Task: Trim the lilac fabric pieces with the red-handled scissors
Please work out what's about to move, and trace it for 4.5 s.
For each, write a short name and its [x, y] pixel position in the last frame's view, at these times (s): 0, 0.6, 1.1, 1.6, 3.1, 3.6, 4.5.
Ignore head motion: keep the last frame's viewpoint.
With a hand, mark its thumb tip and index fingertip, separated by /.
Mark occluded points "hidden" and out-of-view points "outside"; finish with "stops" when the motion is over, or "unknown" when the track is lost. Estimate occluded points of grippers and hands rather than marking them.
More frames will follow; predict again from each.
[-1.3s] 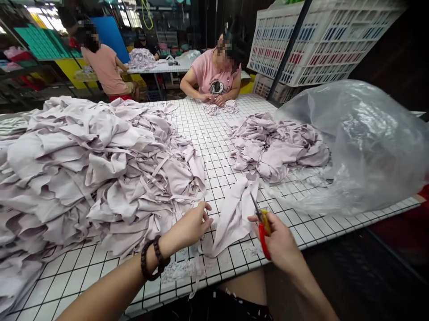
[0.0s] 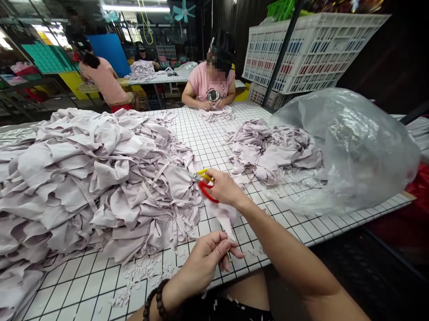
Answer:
red and yellow handled scissors: [203, 181] [241, 219] [247, 233] [243, 233] [249, 213] [260, 230] [252, 227]
lilac fabric piece: [223, 210] [220, 204] [222, 203] [221, 203] [214, 207] [217, 216] [215, 217]
left hand: [233, 239]/[237, 250] [217, 221]/[224, 226] [222, 224]/[227, 227] [222, 225]/[227, 229] [197, 220]/[191, 215] [232, 229]/[236, 235] [217, 224]/[224, 230]
right hand: [209, 187]/[207, 183] [224, 225]/[232, 221] [243, 241]/[253, 236] [240, 238]/[252, 238] [252, 220]/[253, 217] [241, 235]/[248, 230] [236, 231]/[245, 231]

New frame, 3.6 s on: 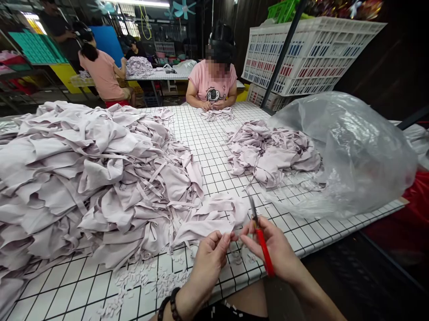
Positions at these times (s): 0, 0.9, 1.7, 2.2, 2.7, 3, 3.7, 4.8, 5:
red and yellow handled scissors: [259, 234] [251, 231] [241, 241] [242, 241] [266, 211] [244, 179] [205, 257] [249, 170] [256, 192]
lilac fabric piece: [214, 218] [213, 220] [208, 220] [208, 218] [222, 222] [202, 206] hidden hidden hidden
lilac fabric piece: hidden hidden hidden hidden hidden hidden [260, 182] [214, 188] [220, 199]
left hand: [231, 233]/[234, 239] [215, 228]/[222, 235] [219, 233]/[224, 241] [219, 231]/[226, 239] [211, 226]/[210, 209] [189, 199]/[193, 195] [238, 213]/[235, 220] [189, 196]/[196, 198] [199, 207]/[206, 213]
right hand: [240, 240]/[247, 233] [235, 235]/[244, 234] [234, 247]/[248, 244] [237, 244]/[252, 245] [257, 212]/[265, 217] [246, 183]/[250, 182] [209, 275]/[209, 263] [227, 170]/[238, 171] [237, 192]/[247, 194]

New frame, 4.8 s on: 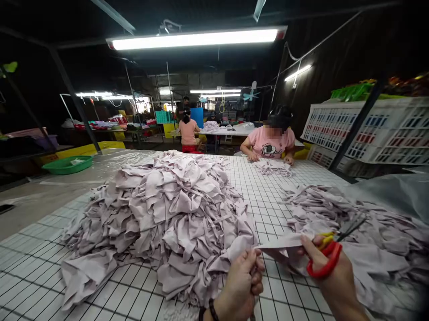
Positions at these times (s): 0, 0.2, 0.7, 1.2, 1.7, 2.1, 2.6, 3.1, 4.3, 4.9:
red and yellow handled scissors: [330, 245] [346, 281] outside outside outside outside [320, 249] outside [331, 300] outside
lilac fabric piece: [283, 250] [290, 267] [314, 282] [316, 280] [316, 279] [314, 282] [283, 276] [297, 287] [288, 280] [293, 279]
left hand: [257, 247]/[259, 252] [267, 264]/[271, 276] [293, 285]/[301, 299] [303, 303]/[311, 316] [305, 306]/outside [302, 309]/outside [263, 290]/[257, 304] [342, 319]/outside [310, 303]/[311, 312] [306, 299]/[313, 315]
right hand: [300, 234]/[313, 241] [314, 268]/[329, 277] outside outside outside outside [301, 243]/[310, 249] outside [316, 296]/[318, 292] outside

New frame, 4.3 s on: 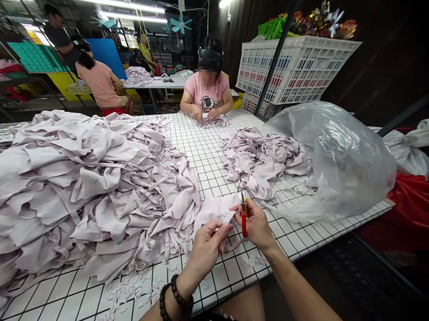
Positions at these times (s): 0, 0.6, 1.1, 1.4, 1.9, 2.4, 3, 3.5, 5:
red and yellow handled scissors: [244, 213] [256, 234] [248, 235] [248, 236] [255, 232] [251, 185] [234, 257] [243, 260] [266, 200]
lilac fabric piece: [217, 214] [218, 213] [218, 212] [217, 212] [220, 212] [157, 159] hidden hidden hidden
lilac fabric piece: hidden hidden hidden hidden hidden hidden [233, 222] [233, 230] [242, 217]
left hand: [229, 224]/[232, 228] [226, 223]/[231, 230] [227, 224]/[231, 235] [226, 225]/[231, 234] [228, 228]/[227, 226] [151, 152]/[149, 145] [218, 213]/[226, 208] [218, 215]/[219, 209] [220, 225]/[224, 234]
right hand: [236, 215]/[237, 212] [252, 240]/[267, 238] [242, 241]/[255, 238] [242, 240]/[257, 240] [250, 236]/[263, 240] [259, 185]/[256, 186] [239, 261]/[235, 260] [240, 265]/[242, 264] [258, 201]/[262, 201]

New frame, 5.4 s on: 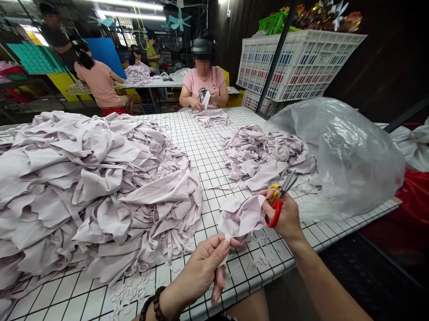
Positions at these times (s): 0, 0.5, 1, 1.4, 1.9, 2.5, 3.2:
red and yellow handled scissors: [278, 198] [269, 234] [259, 236] [261, 247] [255, 249] [281, 235] [275, 216]
lilac fabric piece: [241, 217] [240, 219] [238, 216] [240, 217] [240, 219] [242, 228] [233, 227]
left hand: [228, 242]/[239, 245] [233, 236]/[238, 240] [232, 233]/[240, 242] [233, 234]/[239, 243] [234, 235]/[239, 246] [219, 218]/[224, 226] [260, 262]/[256, 267]
right hand: [259, 200]/[268, 198] [252, 240]/[259, 235] [244, 240]/[252, 240] [252, 255]/[269, 253] [252, 252]/[263, 254] [263, 240]/[275, 245] [255, 221]/[266, 220]

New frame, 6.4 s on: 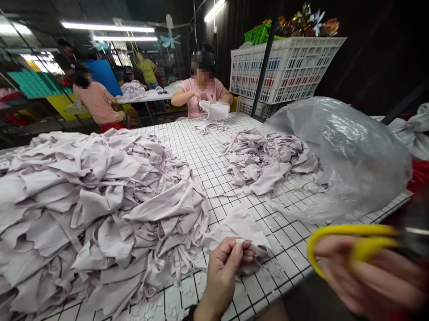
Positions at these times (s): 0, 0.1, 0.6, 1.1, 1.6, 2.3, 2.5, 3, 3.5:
red and yellow handled scissors: hidden hidden [273, 262] [275, 266] [278, 269] [285, 214] [256, 196] [254, 220] [266, 195]
lilac fabric piece: [238, 232] [237, 234] [236, 231] [238, 234] [238, 235] [243, 236] [241, 233] [136, 178] hidden
lilac fabric piece: hidden hidden hidden hidden hidden hidden hidden [268, 191] [238, 244]
left hand: [242, 246]/[250, 247] [241, 247]/[250, 249] [244, 251]/[250, 264] [245, 253]/[253, 265] [246, 254]/[253, 269] [230, 241]/[233, 230] [225, 236]/[224, 222] [118, 153]/[121, 153] [189, 179]/[177, 168]

